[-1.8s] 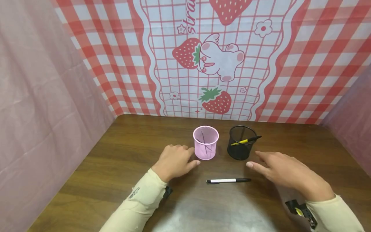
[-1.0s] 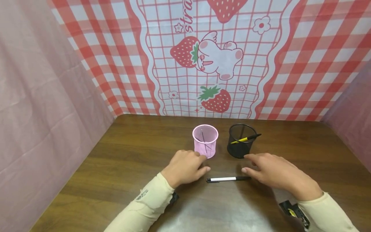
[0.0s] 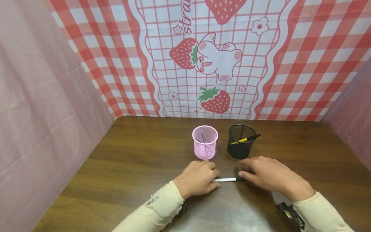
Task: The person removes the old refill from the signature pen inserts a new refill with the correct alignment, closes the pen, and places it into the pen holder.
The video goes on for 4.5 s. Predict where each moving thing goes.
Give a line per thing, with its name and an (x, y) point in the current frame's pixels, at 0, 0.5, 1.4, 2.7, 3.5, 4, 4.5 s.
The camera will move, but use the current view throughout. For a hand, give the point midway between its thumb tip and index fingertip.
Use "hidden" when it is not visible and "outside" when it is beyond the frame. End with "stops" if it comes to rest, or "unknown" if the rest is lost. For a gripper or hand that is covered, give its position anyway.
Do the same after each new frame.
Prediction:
white pen barrel: (221, 180) (221, 180) (219, 170) (220, 156) stops
black pen grip section: (241, 179) (241, 179) (239, 168) (243, 160) stops
left hand: (220, 180) (220, 179) (214, 171) (219, 157) (218, 160) (216, 159) (223, 156)
right hand: (241, 169) (240, 169) (235, 167) (236, 161) stops

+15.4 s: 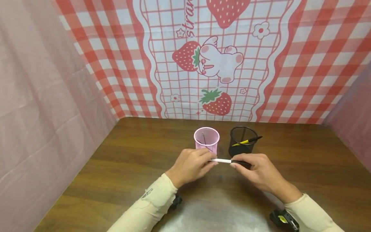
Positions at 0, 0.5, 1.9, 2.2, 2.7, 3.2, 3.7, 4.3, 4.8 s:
white pen barrel: (217, 160) (217, 161) (216, 159) (216, 161) (214, 161) (213, 160) (210, 159) (205, 159) (200, 159)
left hand: (219, 161) (219, 161) (218, 160) (220, 161) (219, 161) (217, 161) (213, 160) (209, 159) (204, 159)

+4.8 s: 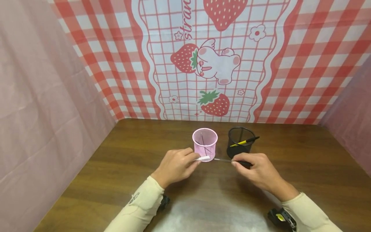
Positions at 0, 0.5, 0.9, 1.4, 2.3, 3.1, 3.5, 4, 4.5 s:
white pen barrel: (198, 159) (197, 164) (194, 168) (193, 171) (191, 173) (199, 174) stops
left hand: (203, 160) (201, 165) (199, 169) (196, 173) (197, 173) (200, 168) (202, 165) (207, 166) (214, 165)

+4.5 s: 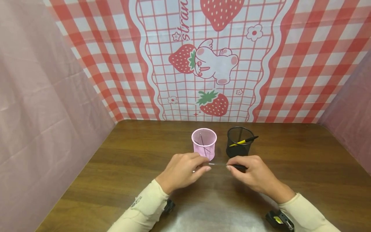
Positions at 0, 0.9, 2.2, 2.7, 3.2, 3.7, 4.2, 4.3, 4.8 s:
thin pen refill: (224, 165) (221, 168) (219, 167) (216, 165) (212, 163) (210, 163) (210, 168) (211, 171) (214, 178)
left hand: (213, 164) (221, 167) (217, 166) (213, 165) (209, 163) (208, 164) (209, 169) (210, 171) (212, 176)

